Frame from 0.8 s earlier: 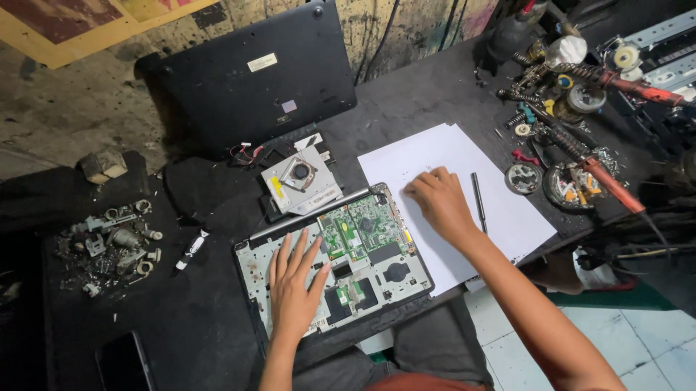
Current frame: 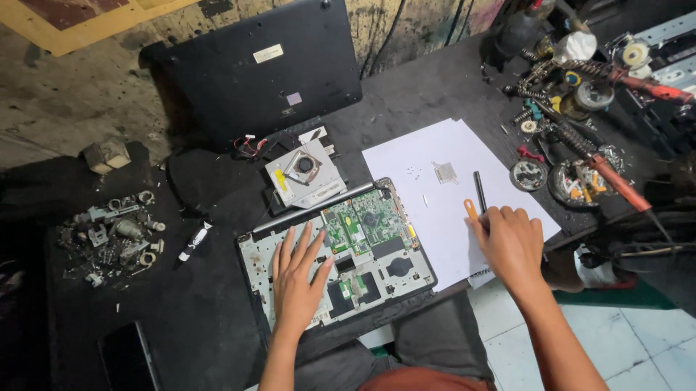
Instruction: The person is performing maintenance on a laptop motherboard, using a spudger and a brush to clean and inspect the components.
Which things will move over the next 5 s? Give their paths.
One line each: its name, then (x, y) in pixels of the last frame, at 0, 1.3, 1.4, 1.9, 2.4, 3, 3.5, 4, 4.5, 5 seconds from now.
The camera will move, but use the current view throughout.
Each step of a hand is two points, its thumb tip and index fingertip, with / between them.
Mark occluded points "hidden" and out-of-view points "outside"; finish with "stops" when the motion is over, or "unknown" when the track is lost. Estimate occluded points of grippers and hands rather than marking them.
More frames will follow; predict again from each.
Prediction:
small orange-handled brush: (473, 217) (331, 205) (332, 219) (337, 192) (332, 188) (329, 211) (336, 210) (343, 187) (333, 213) (355, 207)
right hand: (471, 223)/(491, 229) (332, 215)/(326, 212) (340, 233)/(334, 231) (332, 203)/(332, 195) (323, 195)/(327, 188) (348, 204)/(334, 211) (349, 207)/(339, 209) (337, 187)/(343, 184) (328, 216)/(329, 211) (367, 207)/(369, 208)

